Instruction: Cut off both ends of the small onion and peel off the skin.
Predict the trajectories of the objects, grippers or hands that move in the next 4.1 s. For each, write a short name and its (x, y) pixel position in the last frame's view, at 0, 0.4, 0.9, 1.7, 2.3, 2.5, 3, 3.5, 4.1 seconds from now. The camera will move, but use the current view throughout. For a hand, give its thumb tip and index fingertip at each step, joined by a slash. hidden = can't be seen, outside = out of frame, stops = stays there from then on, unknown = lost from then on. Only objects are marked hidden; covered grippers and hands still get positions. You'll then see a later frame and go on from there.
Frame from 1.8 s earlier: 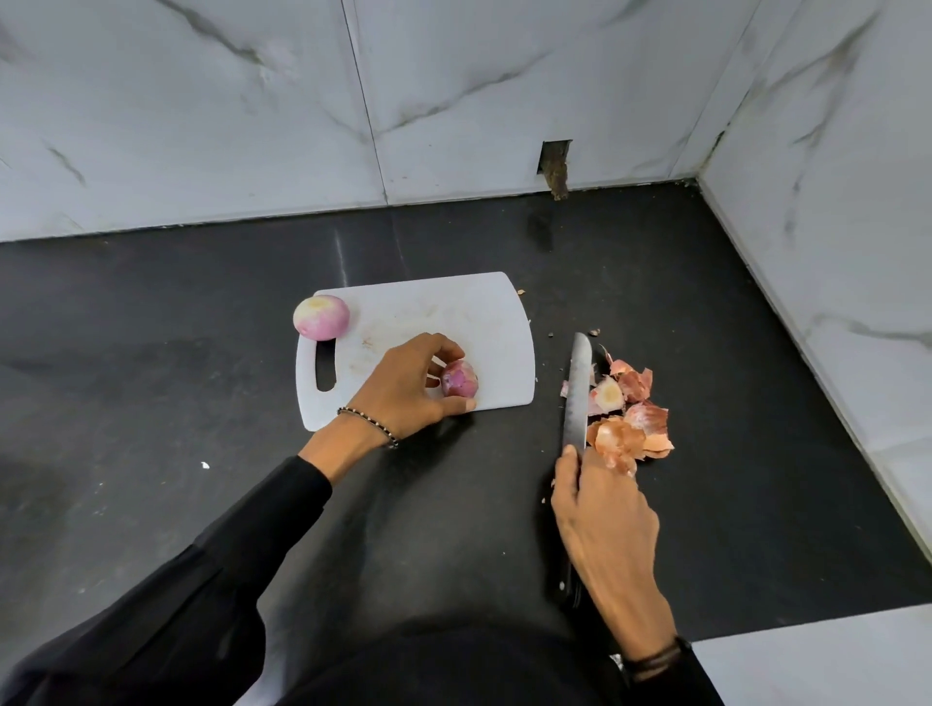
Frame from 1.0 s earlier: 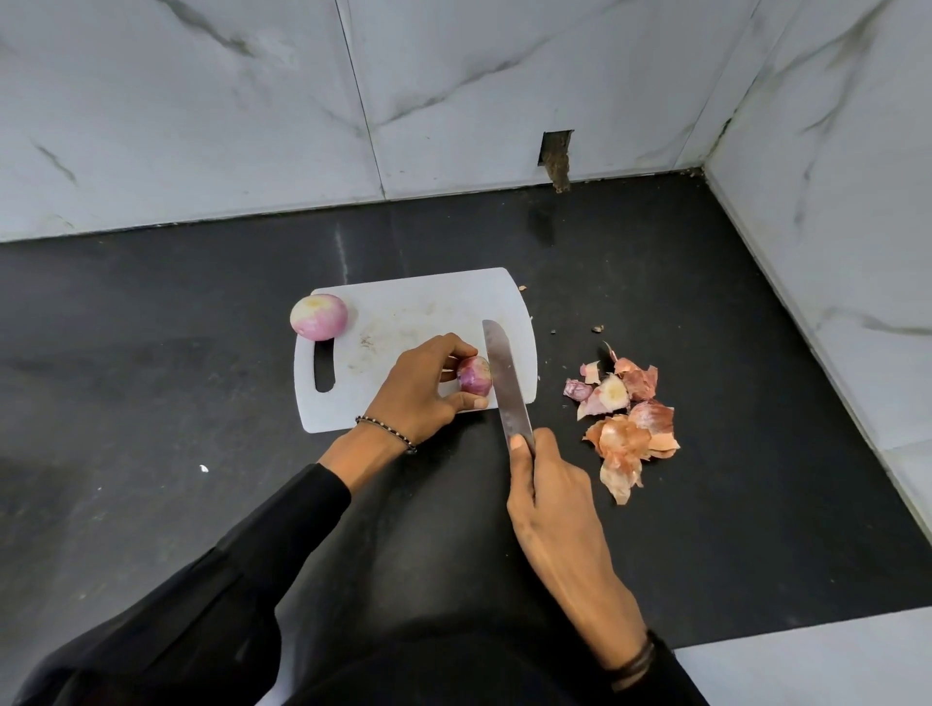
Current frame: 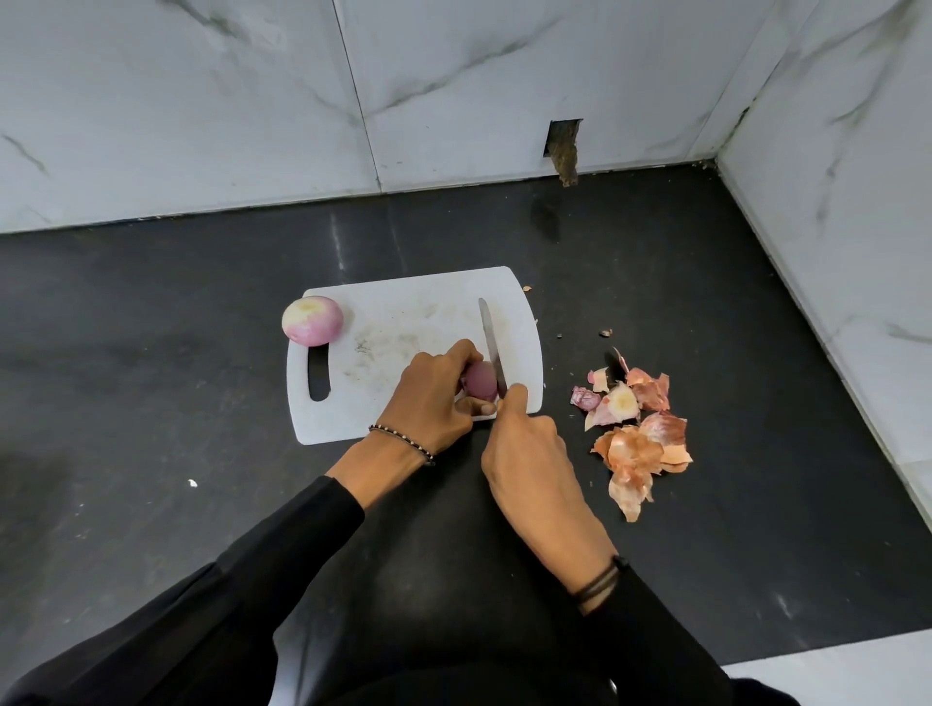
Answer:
small purple onion: (481, 381) (482, 381) (472, 367) (469, 369) (459, 378) (455, 379) (426, 382) (434, 378) (460, 391)
black-handled kitchen knife: (507, 403) (521, 443) (503, 406) (495, 390) (532, 409) (524, 412) (511, 432) (545, 451) (548, 422)
onion end piece: hidden hidden hidden (496, 363) (538, 378) (545, 390) stops
left hand: (477, 402)/(476, 370) (484, 400)/(477, 364) (482, 386)/(470, 349) (477, 389)/(468, 354) (470, 402)/(454, 363) (468, 405)/(450, 360) (440, 409)/(428, 354) (450, 403)/(434, 351) (478, 417)/(461, 366)
right hand: (509, 431)/(504, 411) (516, 455)/(518, 453) (513, 436)/(503, 415) (501, 416)/(494, 386) (523, 410)/(530, 412) (516, 406)/(520, 422) (508, 418)/(516, 428) (541, 422)/(547, 433) (546, 390)/(564, 413)

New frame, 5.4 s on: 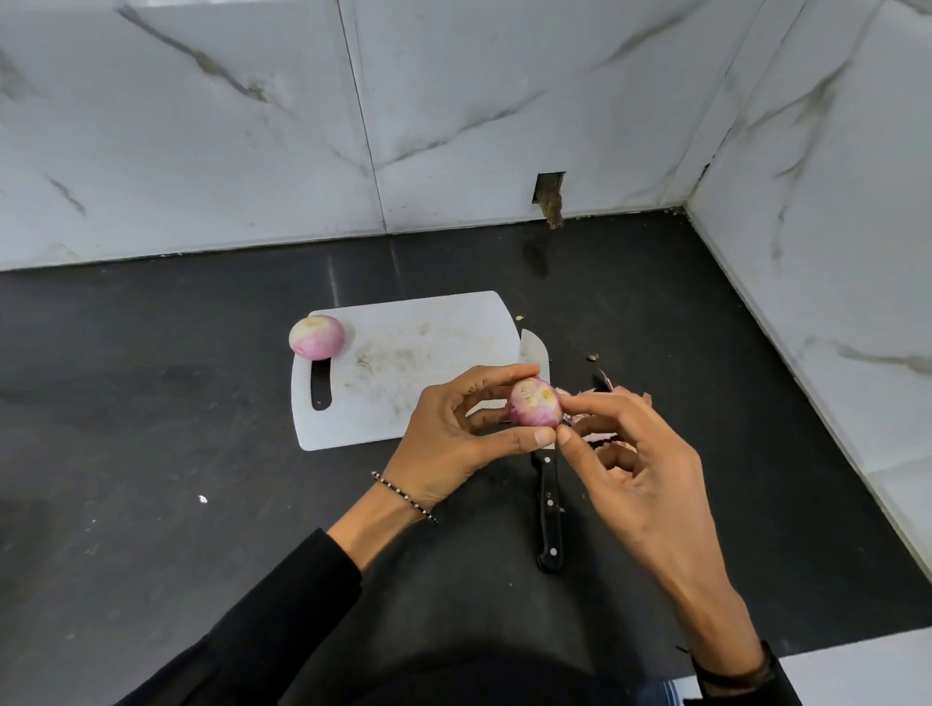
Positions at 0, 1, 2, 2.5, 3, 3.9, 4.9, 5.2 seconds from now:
small purple onion: (534, 403) (599, 419) (603, 428) (606, 422) (610, 417) (615, 413) (606, 413) (612, 418)
left hand: (543, 435)/(533, 373) (620, 447)/(610, 382) (596, 441)/(607, 389) (598, 425)/(612, 389) (601, 419)/(616, 386) (597, 403)/(618, 406) (598, 388)/(619, 414) (602, 388)/(622, 409)
right hand: (562, 435)/(564, 405) (637, 427)/(628, 409) (613, 466)/(634, 429) (603, 457)/(632, 424) (614, 451)/(638, 412) (601, 440)/(617, 435) (590, 442)/(633, 446) (598, 445)/(632, 402)

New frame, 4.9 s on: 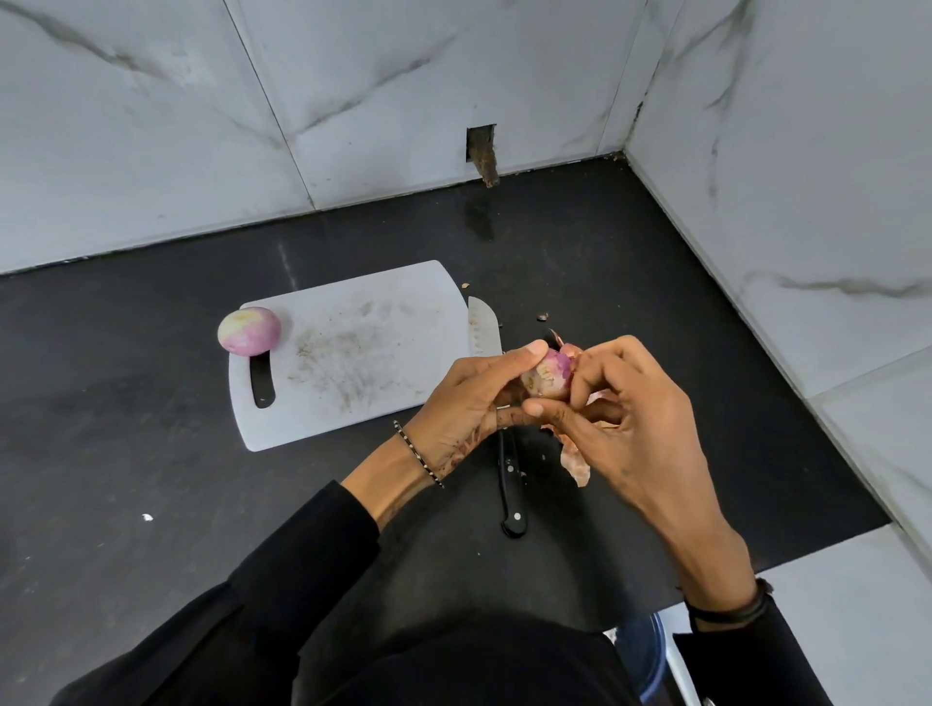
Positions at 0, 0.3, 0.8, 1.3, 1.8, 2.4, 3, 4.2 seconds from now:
small purple onion: (548, 374) (554, 378) (548, 381) (544, 387) (539, 386) (535, 388) (539, 390) (550, 391)
left hand: (538, 349)/(563, 373) (542, 349)/(566, 367) (552, 347)/(557, 387) (550, 348)/(549, 396) (546, 349)/(554, 387) (544, 347)/(542, 385) (551, 349)/(548, 385) (556, 354)/(560, 384)
right hand: (532, 406)/(576, 404) (539, 409)/(570, 360) (533, 412)/(572, 408) (527, 412)/(569, 384) (515, 418)/(571, 370) (563, 407)/(563, 373) (552, 414)/(564, 375) (532, 416)/(567, 397)

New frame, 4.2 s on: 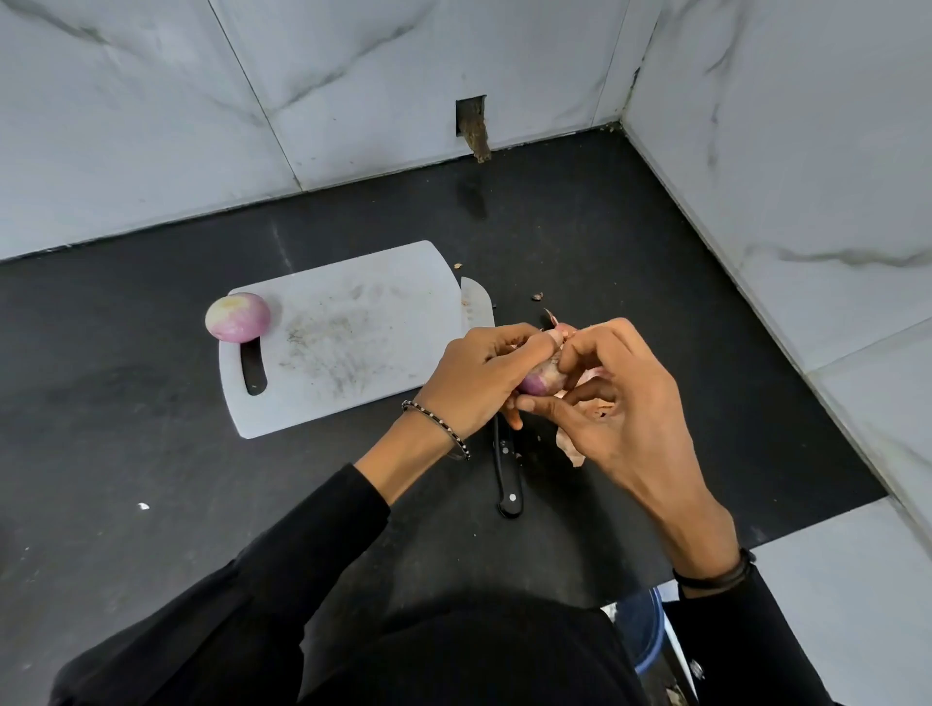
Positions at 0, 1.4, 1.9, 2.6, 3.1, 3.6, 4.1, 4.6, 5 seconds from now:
small purple onion: (543, 371) (525, 376) (521, 375) (527, 373) (552, 368) stops
left hand: (549, 333)/(553, 364) (531, 338)/(538, 370) (531, 330)/(538, 383) (536, 336)/(540, 366) (550, 335)/(579, 349) (554, 326)/(570, 354) (554, 327)/(563, 356) (557, 334)/(574, 371) (555, 338)/(567, 374)
right hand: (524, 398)/(560, 377) (554, 407)/(560, 401) (600, 397)/(599, 384) (602, 382)/(601, 371) (532, 408)/(569, 362) (538, 399)/(574, 367) (532, 394)/(575, 390) (534, 400)/(565, 373) (534, 399)/(573, 391)

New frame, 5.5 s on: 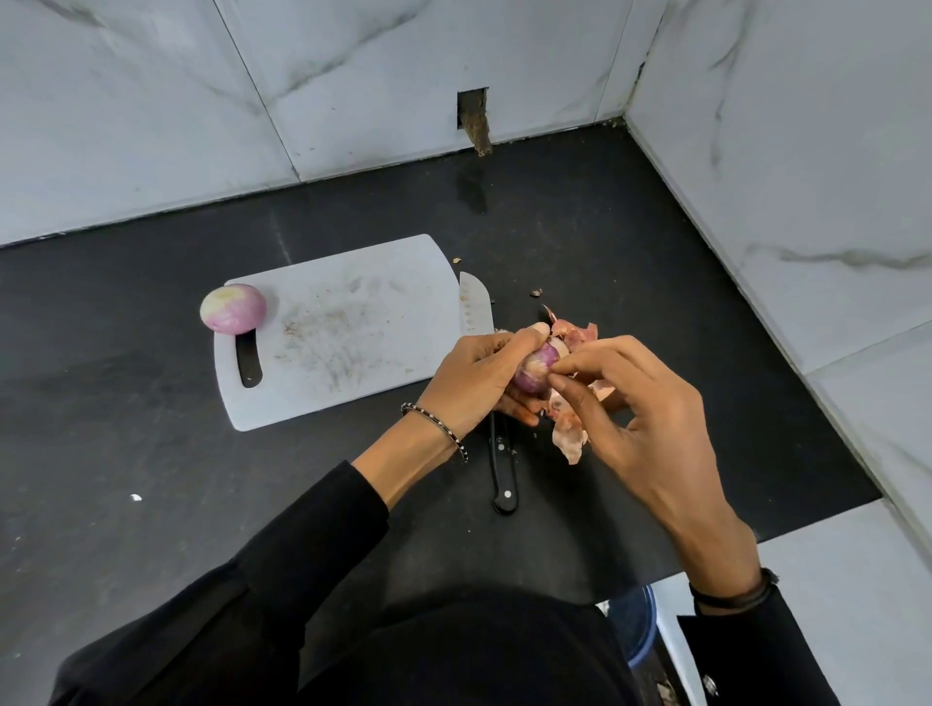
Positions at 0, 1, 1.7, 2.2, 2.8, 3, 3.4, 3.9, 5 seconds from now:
left hand: (544, 325)/(551, 363) (548, 324)/(549, 373) (546, 335)/(545, 378) (542, 337)/(547, 387) (545, 328)/(553, 374) (551, 328)/(558, 379) (534, 333)/(539, 370) (544, 338)/(551, 363) (547, 337)/(534, 350)
right hand: (559, 383)/(557, 370) (534, 401)/(558, 360) (531, 402)/(573, 384) (558, 390)/(556, 379) (583, 378)/(577, 356) (562, 378)/(560, 363) (575, 394)/(574, 390) (586, 369)/(579, 353) (551, 392)/(564, 392)

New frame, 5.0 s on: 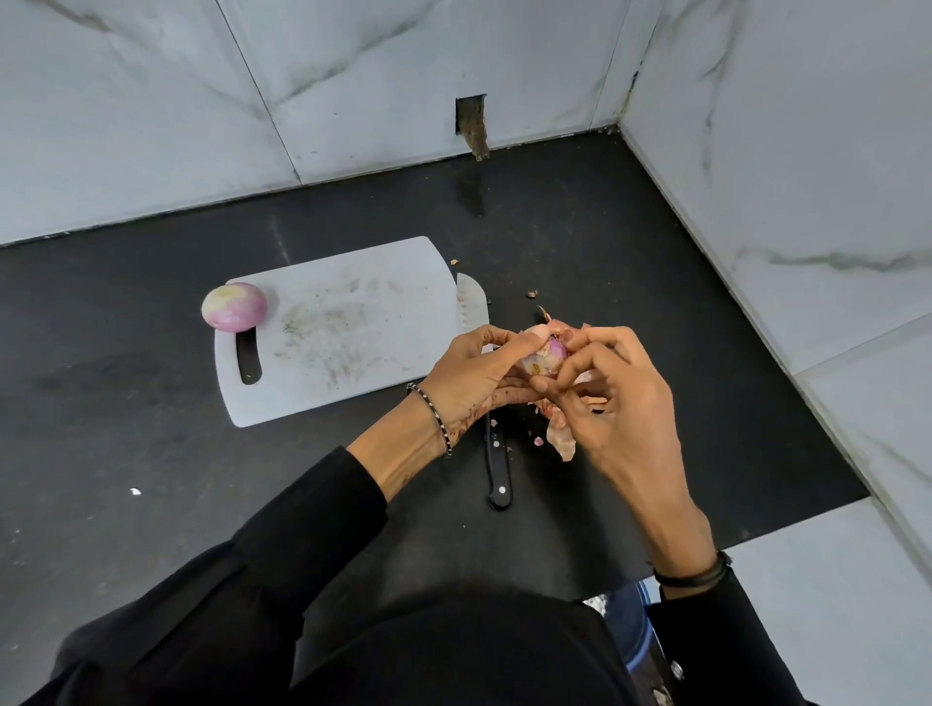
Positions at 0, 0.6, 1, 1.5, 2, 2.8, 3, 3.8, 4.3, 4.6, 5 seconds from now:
small purple onion: (543, 354) (552, 359) (558, 360) (539, 377) (530, 374) (520, 359) (518, 362) (526, 368) (512, 378) (502, 379) (497, 374)
left hand: (541, 334)/(529, 348) (553, 337)/(544, 353) (555, 336)/(546, 354) (542, 348)/(543, 376) (524, 349)/(529, 376) (517, 335)/(506, 352) (517, 336)/(501, 351) (516, 351)/(529, 369) (522, 371)/(526, 371) (501, 365)/(512, 370) (487, 356)/(504, 362)
right hand: (545, 388)/(558, 388) (549, 386)/(568, 372) (557, 388)/(578, 353) (568, 398)/(560, 386) (584, 384)/(580, 381) (533, 379)/(540, 353) (551, 376)/(544, 352) (553, 371)/(550, 350) (546, 383)/(540, 369) (578, 369)/(573, 365) (565, 388)/(569, 376)

